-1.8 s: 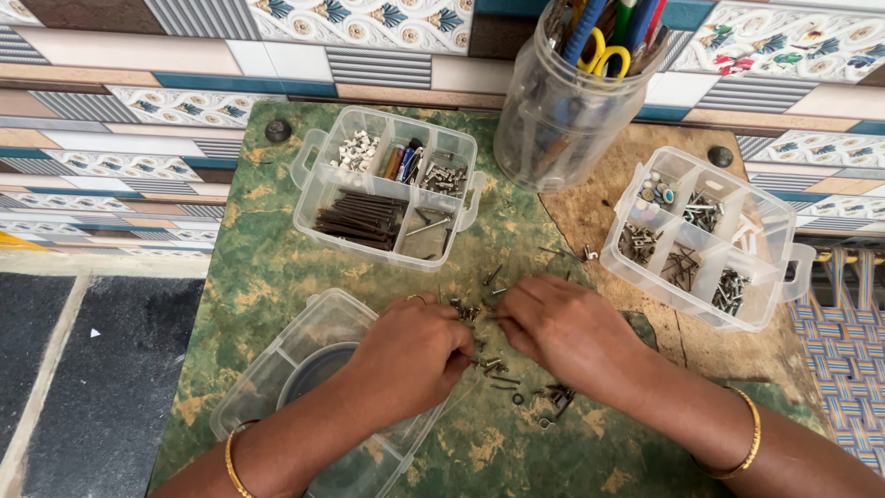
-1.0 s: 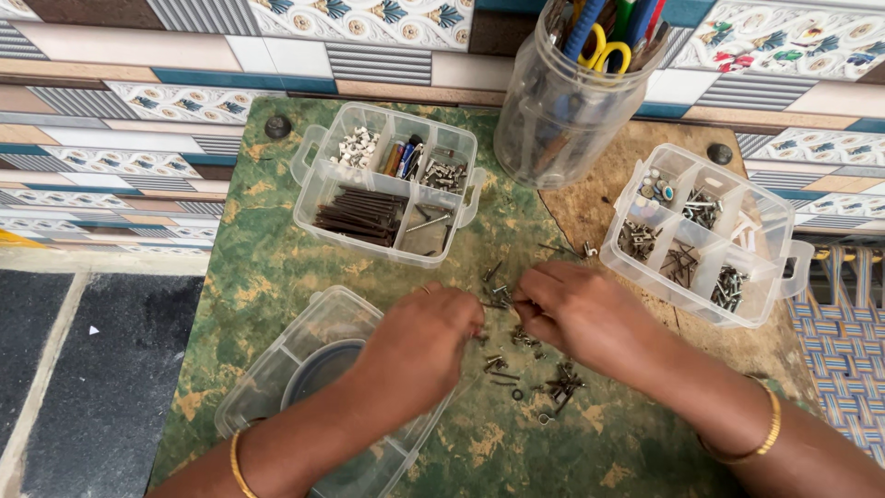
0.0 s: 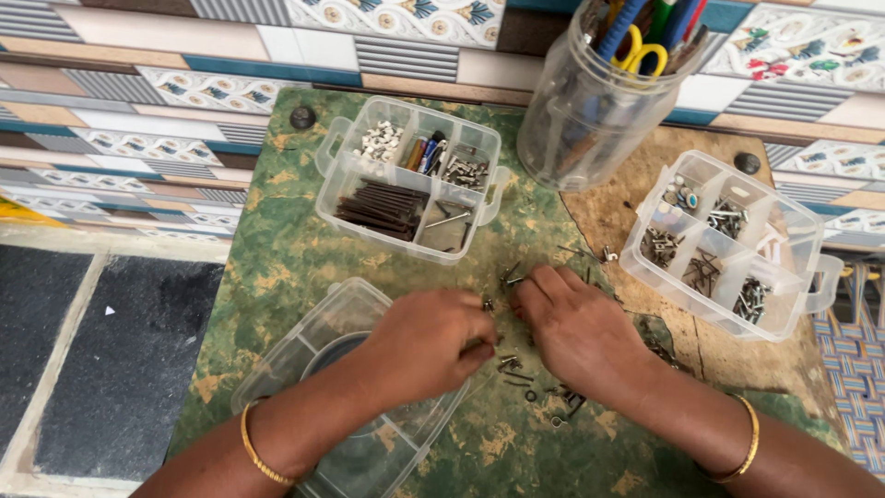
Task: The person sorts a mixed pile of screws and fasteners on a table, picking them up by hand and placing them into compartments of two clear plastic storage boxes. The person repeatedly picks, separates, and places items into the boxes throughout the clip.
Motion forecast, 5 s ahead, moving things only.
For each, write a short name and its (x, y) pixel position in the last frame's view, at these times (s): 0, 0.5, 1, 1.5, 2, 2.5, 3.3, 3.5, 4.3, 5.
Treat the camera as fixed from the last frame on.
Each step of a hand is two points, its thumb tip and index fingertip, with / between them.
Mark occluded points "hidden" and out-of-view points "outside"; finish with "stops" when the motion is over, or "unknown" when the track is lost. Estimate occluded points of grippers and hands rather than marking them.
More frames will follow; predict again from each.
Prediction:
small bunch of dark screws: (473, 340) (492, 354) (496, 354) (483, 333) (528, 346) (486, 348) (737, 266) hidden hidden hidden
left hand: (487, 358)/(481, 352) (491, 366)/(484, 363) (504, 360)/(500, 354) (493, 303)/(505, 325) (478, 261)/(512, 320) (493, 276)/(519, 332) (860, 212)/(802, 231) (809, 256)/(765, 227) (543, 310)/(536, 304) (541, 293)/(562, 281)
right hand: (533, 312)/(529, 297) (543, 381)/(536, 371) (544, 396)/(537, 364) (536, 390)/(543, 373) (547, 345)/(531, 335) (577, 425)/(547, 383) (686, 440)/(662, 415) (729, 366)/(714, 340) (616, 324)/(623, 313) (615, 266)/(607, 253)

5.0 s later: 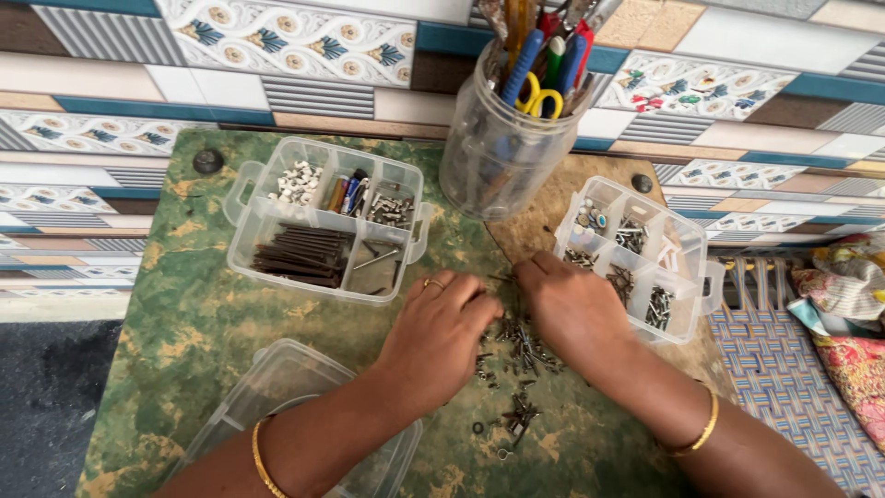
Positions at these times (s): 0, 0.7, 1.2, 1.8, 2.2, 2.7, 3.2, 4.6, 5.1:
left hand: (470, 327)/(489, 313) (480, 296)/(489, 271) (471, 298)/(487, 277) (467, 296)/(472, 291) (464, 294)/(469, 276) (433, 323)/(444, 307) (430, 331)/(438, 321) (435, 335)/(441, 314) (474, 316)/(475, 306)
right hand: (537, 293)/(528, 280) (517, 290)/(520, 269) (624, 259)/(638, 261) (525, 292)/(528, 284) (506, 287)/(509, 279) (511, 277)/(491, 251) (503, 285)/(507, 277) (496, 313)/(494, 299) (628, 275)/(635, 249)

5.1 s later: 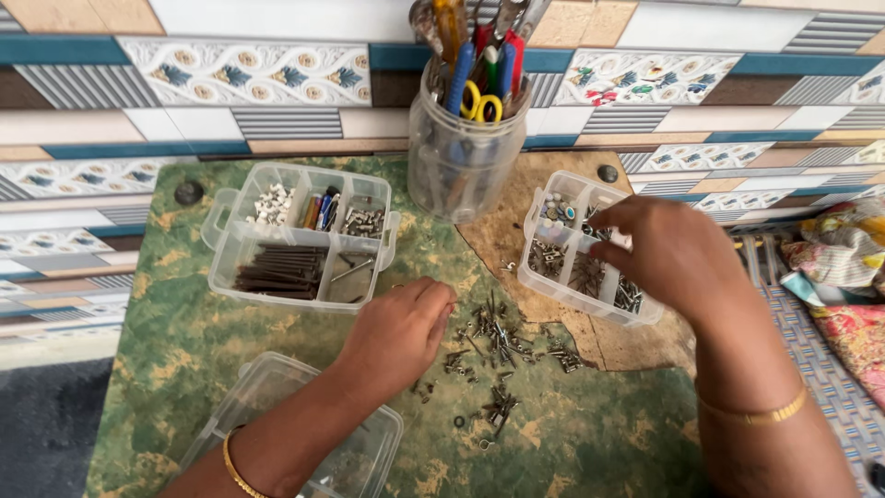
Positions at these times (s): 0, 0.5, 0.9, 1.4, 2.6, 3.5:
clear six-compartment storage box: (592, 249) (592, 249) (592, 249) (623, 251) (612, 244) (612, 244)
clear plastic box lid: (286, 445) (286, 445) (286, 445) (286, 445) (225, 428) (245, 419)
handful of mixed screws and nails: (494, 332) (494, 332) (491, 332) (488, 333) (423, 368) (497, 292)
left hand: (446, 313)/(445, 303) (458, 312)/(478, 300) (580, 265)/(597, 252) (420, 459)/(427, 417) (352, 420)/(351, 387) (351, 364)/(337, 301)
right hand: (589, 259)/(594, 235) (540, 453)/(556, 335) (471, 433)/(483, 326) (462, 333)/(501, 252) (411, 397)/(409, 377) (475, 249)/(488, 276)

